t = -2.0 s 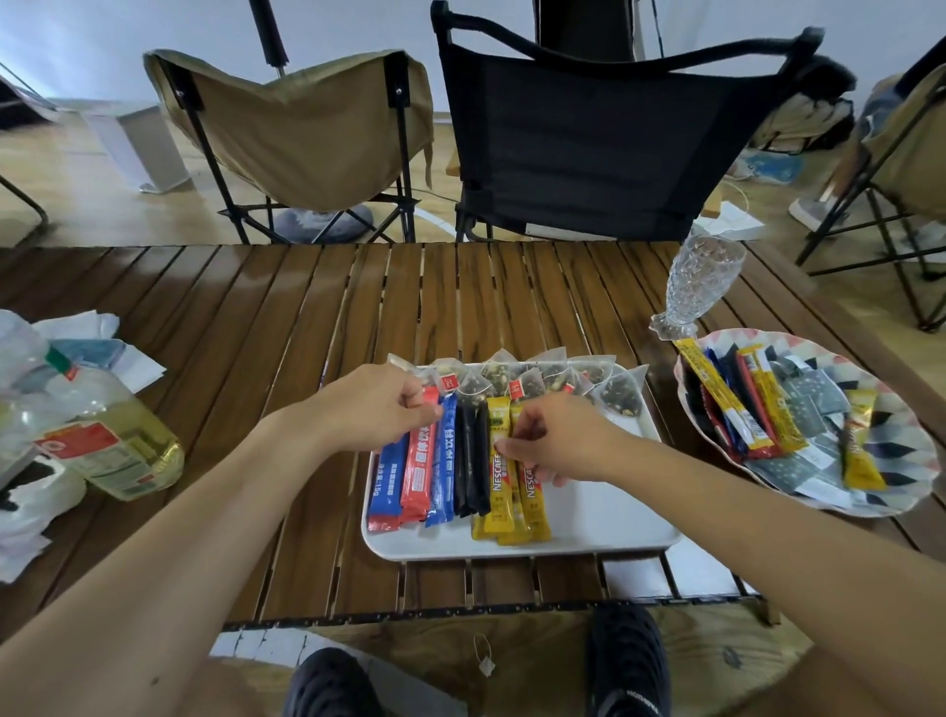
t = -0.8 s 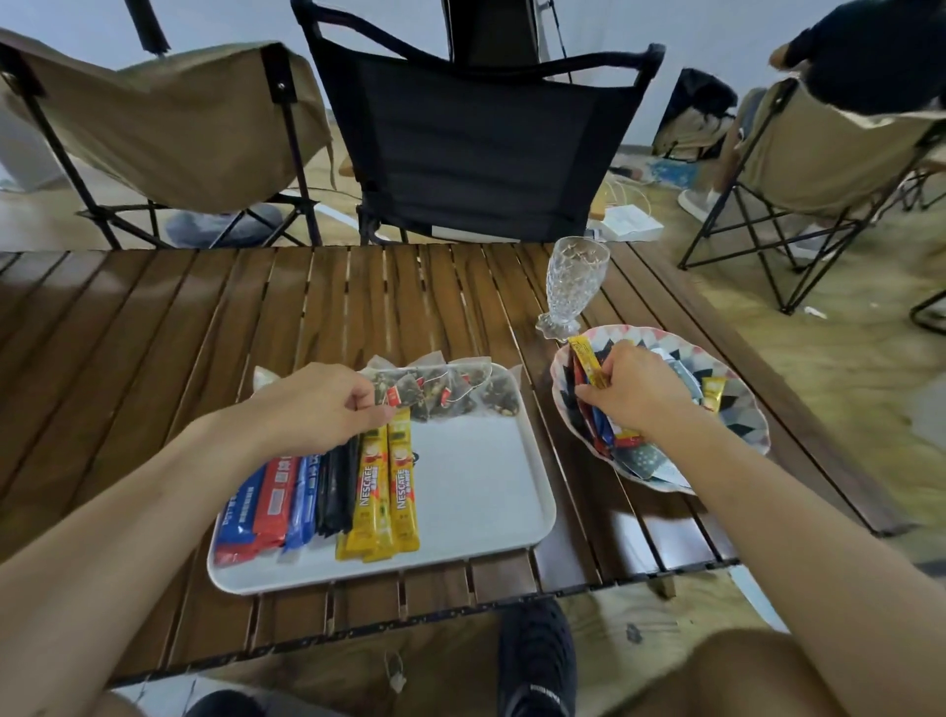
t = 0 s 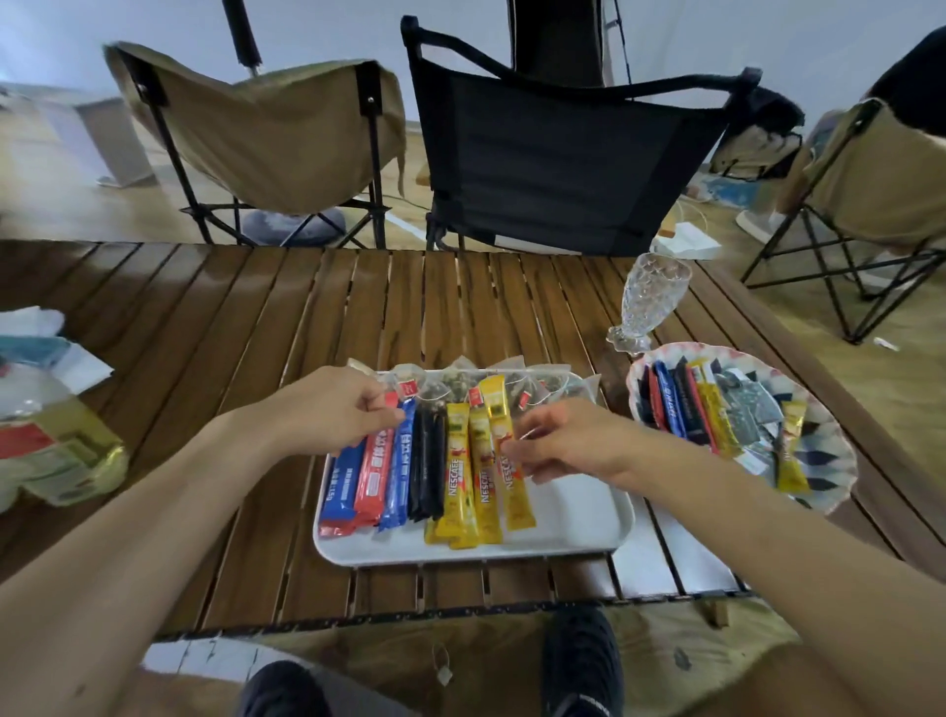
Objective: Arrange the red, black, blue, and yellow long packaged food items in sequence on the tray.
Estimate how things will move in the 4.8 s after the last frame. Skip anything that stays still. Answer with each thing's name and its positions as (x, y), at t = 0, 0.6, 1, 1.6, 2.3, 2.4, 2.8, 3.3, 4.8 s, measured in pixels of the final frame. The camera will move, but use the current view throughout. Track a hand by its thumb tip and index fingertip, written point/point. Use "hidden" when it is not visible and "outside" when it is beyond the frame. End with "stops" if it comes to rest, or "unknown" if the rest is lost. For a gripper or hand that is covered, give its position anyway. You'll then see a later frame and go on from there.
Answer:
yellow Nescafe stick packet: (506, 451) (478, 470) stops
red stick packet: (656, 401) (656, 401) (656, 401) (656, 401) (656, 401) (656, 401) (676, 404) (690, 394) (459, 464)
left hand: (405, 417)/(373, 425) (409, 414)/(384, 420) (406, 415)/(383, 420) (406, 416)/(382, 422) (478, 404)/(449, 421) (491, 406)/(462, 421) (498, 407)/(466, 423) (451, 404)/(419, 417) (397, 429)/(366, 438)
right hand: (503, 452)/(507, 446) (470, 450)/(493, 451) (472, 441)/(492, 450) (474, 437)/(495, 449) (635, 397)/(644, 412) (640, 406)/(666, 419) (662, 405)/(683, 386) (686, 376)/(697, 402) (450, 446)/(470, 431)

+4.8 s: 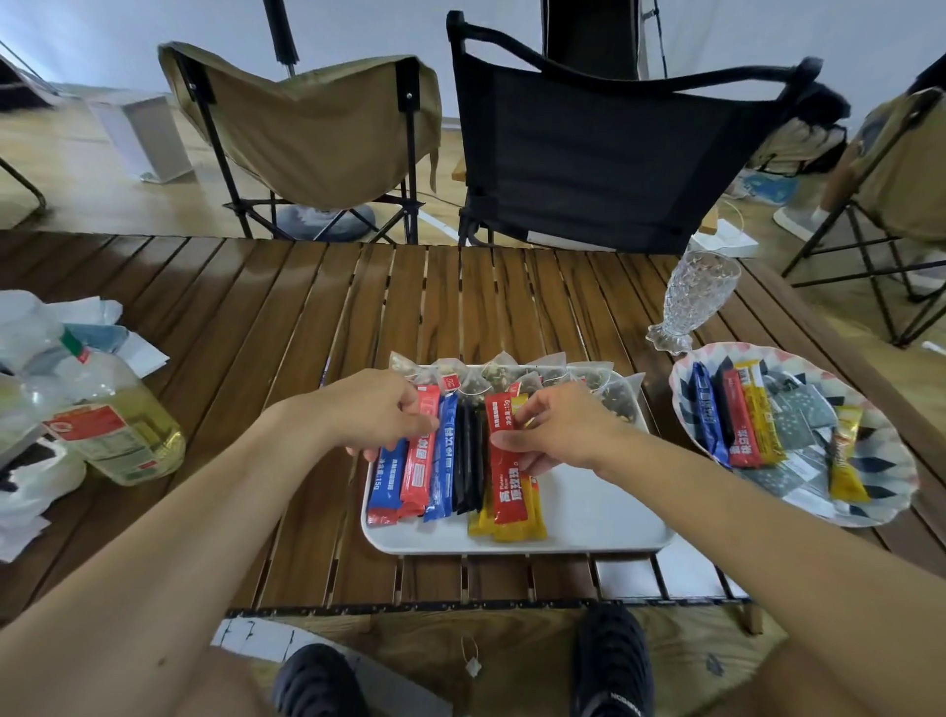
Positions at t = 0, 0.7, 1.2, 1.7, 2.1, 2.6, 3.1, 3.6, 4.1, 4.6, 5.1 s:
red stick packet: (741, 418) (741, 418) (741, 418) (741, 418) (743, 416) (759, 412) (727, 373) (556, 437) (517, 444) stops
left hand: (440, 422)/(409, 430) (435, 421)/(409, 430) (453, 416)/(425, 423) (536, 399)/(505, 413) (552, 402)/(517, 414) (497, 401)/(467, 409) (476, 394)/(452, 401) (462, 392)/(439, 399) (453, 393)/(428, 402) (451, 397)/(426, 403) (470, 394)/(446, 402)
right hand: (494, 440)/(513, 426) (494, 434)/(520, 446) (512, 418)/(538, 436) (706, 389)/(725, 414) (735, 406)/(752, 401) (744, 392)/(766, 425) (706, 365)/(714, 381) (549, 419)/(554, 422) (507, 432)/(529, 439) (513, 419)/(529, 438) (570, 401)/(573, 418)

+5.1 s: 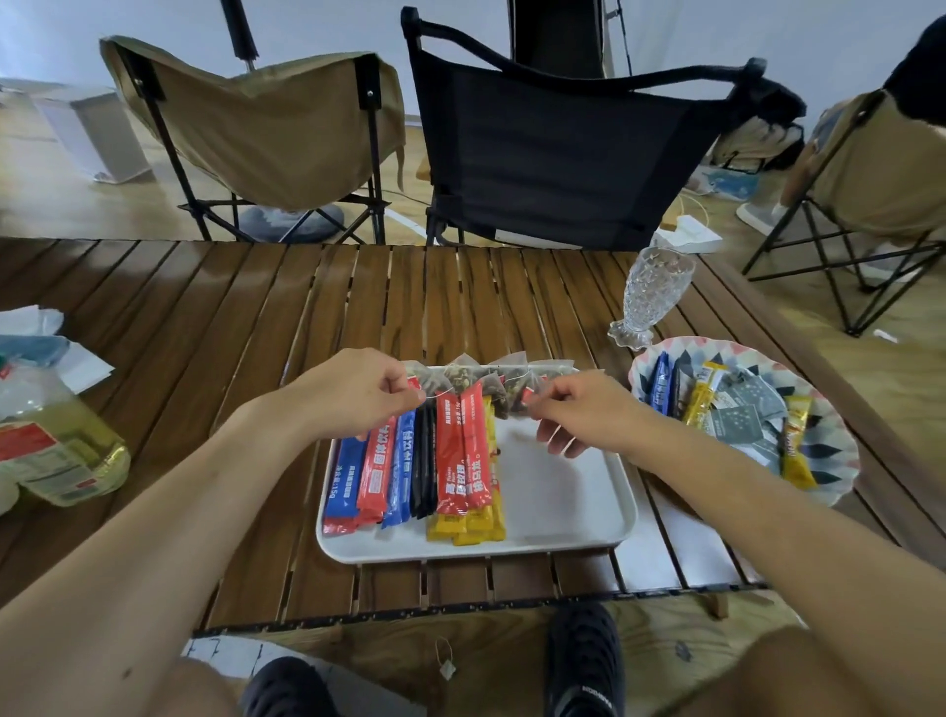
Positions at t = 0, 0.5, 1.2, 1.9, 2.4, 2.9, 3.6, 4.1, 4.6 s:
blue stick packet: (661, 387) (661, 387) (683, 400) (642, 337) (543, 402) (433, 426) (349, 451) (346, 454) (349, 461)
left hand: (430, 396)/(406, 405) (484, 390)/(457, 404) (469, 394)/(441, 407) (406, 390)/(383, 401) (394, 388)/(372, 402) (387, 446)/(360, 450) (350, 427)/(330, 451) (368, 439)/(344, 448) (386, 408)/(360, 419)
right hand: (531, 400)/(534, 417) (658, 391)/(686, 423) (677, 396)/(696, 400) (636, 339)/(631, 353) (530, 380)/(529, 396) (436, 404)/(446, 410) (362, 428)/(378, 418) (382, 397)/(398, 404) (490, 398)/(499, 410)

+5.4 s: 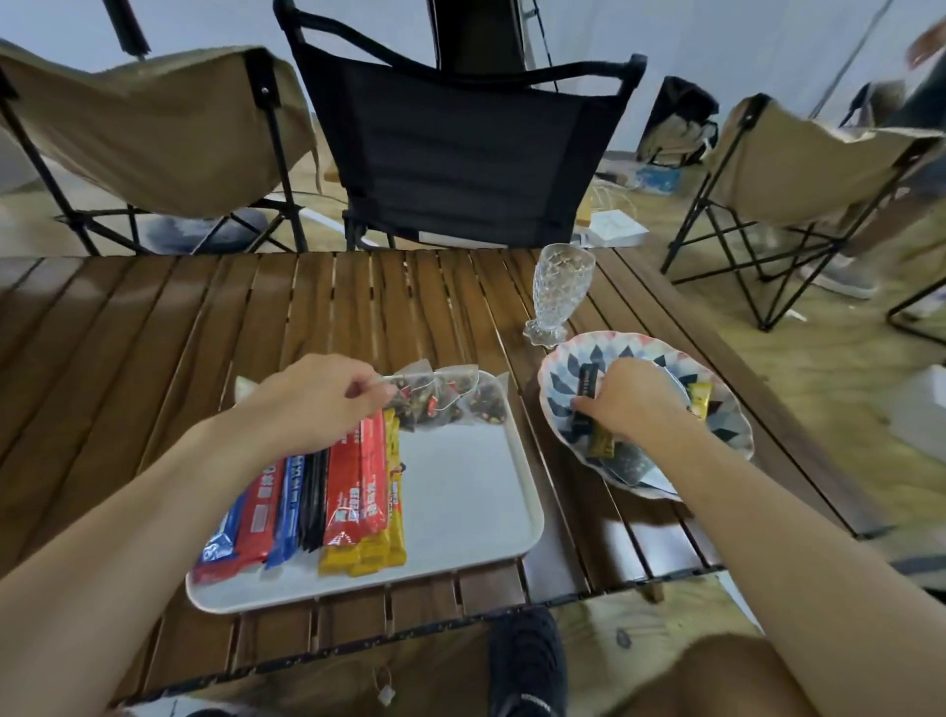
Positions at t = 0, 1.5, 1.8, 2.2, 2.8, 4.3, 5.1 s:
black stick packet: (585, 399) (303, 475) stops
yellow Nescafe stick packet: (605, 430) (605, 430) (605, 430) (605, 430) (605, 430) (433, 481) (407, 489)
left hand: (398, 385)/(374, 412) (262, 431)/(239, 448) (269, 446)/(245, 461) (276, 447)/(251, 461) (294, 418)/(268, 437) (271, 414)/(248, 425) (278, 418)/(256, 429)
right hand: (573, 393)/(612, 392) (311, 455)/(335, 464) (308, 463)/(330, 467) (299, 453)/(327, 463) (418, 396)/(441, 423) (435, 479)/(441, 482) (407, 481)/(424, 481)

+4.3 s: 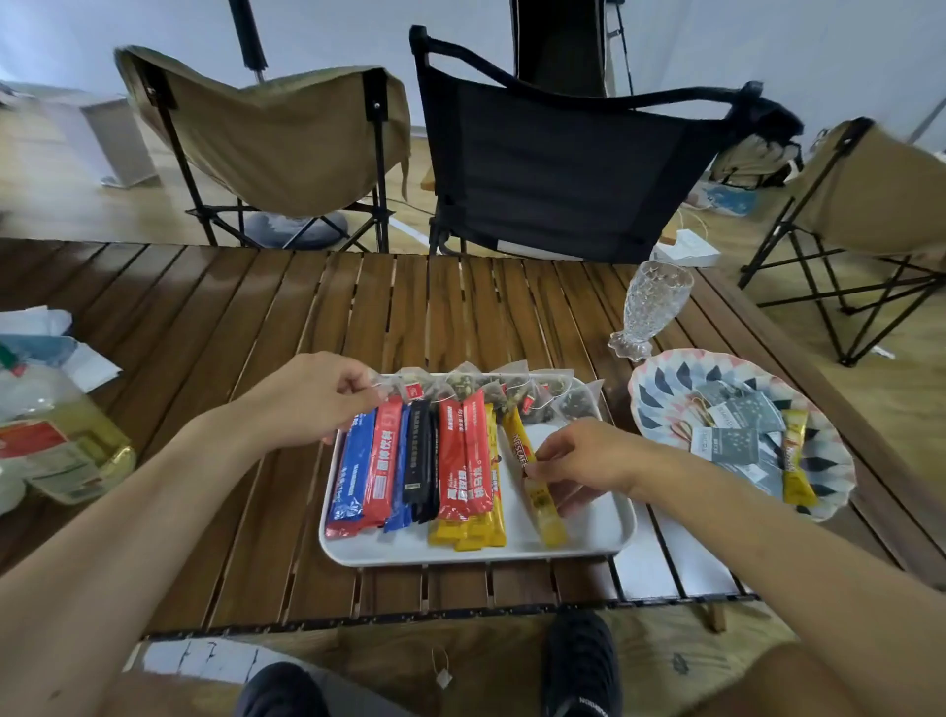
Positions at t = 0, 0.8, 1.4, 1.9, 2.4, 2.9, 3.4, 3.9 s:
yellow Nescafe stick packet: (532, 473) (506, 479) stops
yellow Nescafe stick packet: (795, 457) (795, 457) (795, 457) (795, 457) (804, 462) (731, 371) (489, 435) (450, 452)
left hand: (392, 396)/(371, 404) (396, 401)/(376, 408) (405, 401)/(381, 411) (513, 394)/(481, 408) (520, 401)/(490, 414) (432, 385)/(413, 396) (389, 385)/(368, 396) (387, 387)/(368, 396)
right hand: (528, 472)/(533, 477) (502, 472)/(516, 474) (510, 452)/(520, 463) (712, 403)/(720, 422) (778, 452)/(815, 457) (718, 362)/(709, 367) (461, 419)/(474, 422) (442, 428)/(466, 426)

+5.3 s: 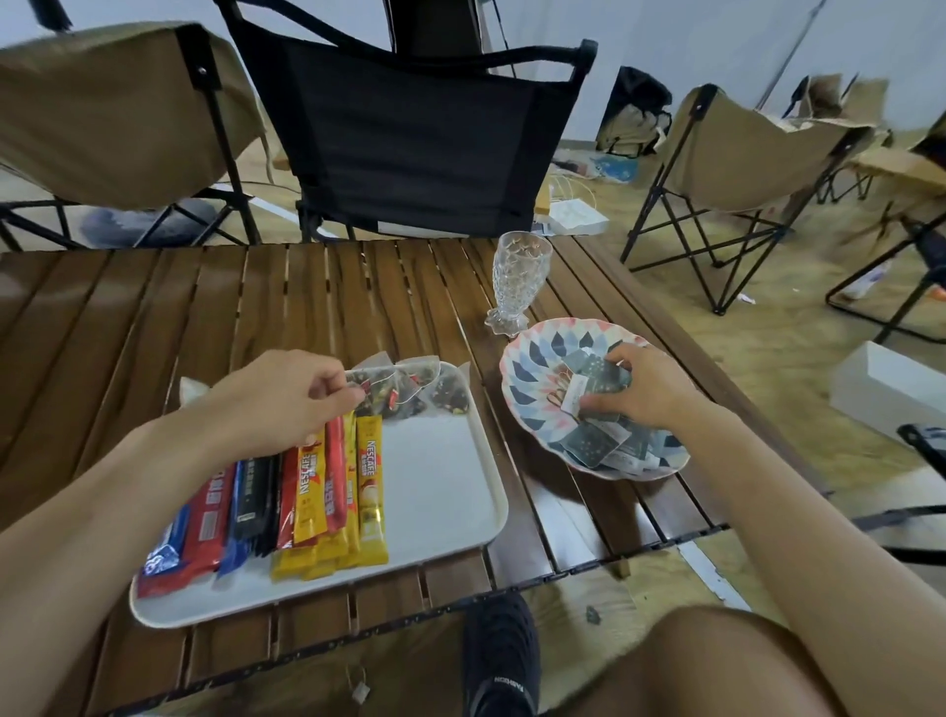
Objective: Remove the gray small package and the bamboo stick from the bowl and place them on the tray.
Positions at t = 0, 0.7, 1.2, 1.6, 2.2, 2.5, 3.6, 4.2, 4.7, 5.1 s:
small gray sachet: (599, 384) (485, 341) (367, 377) (413, 446) (398, 449) stops
small gray sachet: hidden (474, 360) (317, 395) (284, 394) (287, 396) (311, 395) (422, 436) (411, 446) stops
small gray sachet: hidden (473, 364) (318, 405) (287, 402) (287, 411) (290, 435) (289, 432) (333, 409) (450, 443) (443, 448)
left hand: (370, 393)/(344, 410) (351, 373)/(337, 389) (308, 387)/(305, 397) (279, 385)/(278, 392) (282, 386)/(279, 397) (295, 399)/(294, 412) (288, 404)/(290, 412) (301, 384)/(308, 405) (296, 380)/(301, 403) (288, 384)/(288, 410)
right hand: (574, 407)/(607, 360) (482, 336)/(475, 342) (364, 370)/(362, 373) (410, 437)/(425, 428) (401, 430)/(416, 422) (358, 377)/(368, 351) (424, 433)/(453, 443) (351, 411)/(360, 411) (463, 438)/(480, 435) (429, 453)/(436, 431)

